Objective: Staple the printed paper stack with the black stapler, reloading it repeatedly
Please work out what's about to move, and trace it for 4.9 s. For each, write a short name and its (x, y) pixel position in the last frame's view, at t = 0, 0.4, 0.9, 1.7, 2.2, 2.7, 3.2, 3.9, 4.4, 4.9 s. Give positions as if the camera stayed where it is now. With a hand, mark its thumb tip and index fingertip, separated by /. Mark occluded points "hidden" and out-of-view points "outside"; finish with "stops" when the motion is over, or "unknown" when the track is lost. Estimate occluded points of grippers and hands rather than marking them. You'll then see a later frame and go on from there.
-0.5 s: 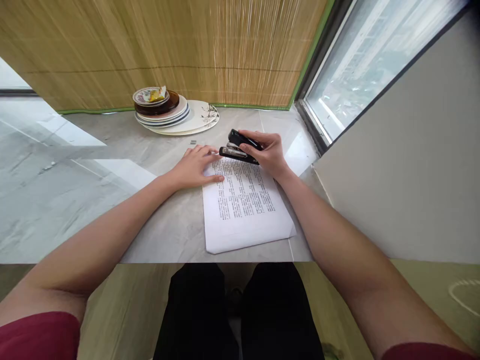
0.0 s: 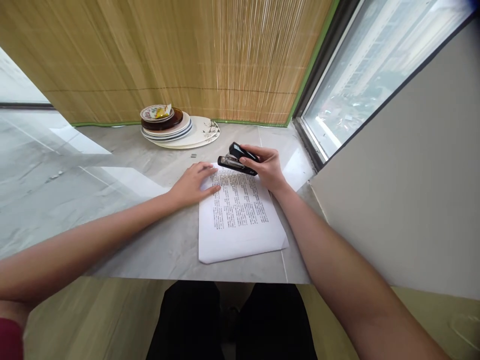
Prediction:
black stapler: (239, 160) (241, 156) (235, 169) (233, 171) (233, 171) (233, 171) (229, 169) (230, 169) (229, 169) (227, 163)
printed paper stack: (239, 211) (234, 223) (232, 225) (223, 219) stops
left hand: (221, 188)/(220, 172) (217, 195)/(222, 185) (219, 206)/(221, 193) (187, 163)/(207, 158) (189, 164)/(207, 159) (191, 165)/(208, 160) (192, 166)/(207, 160) (186, 164)/(198, 160) (185, 163)/(197, 161) (182, 160)/(196, 157)
right hand: (238, 160)/(239, 147) (242, 155)/(243, 143) (228, 170)/(228, 164) unknown

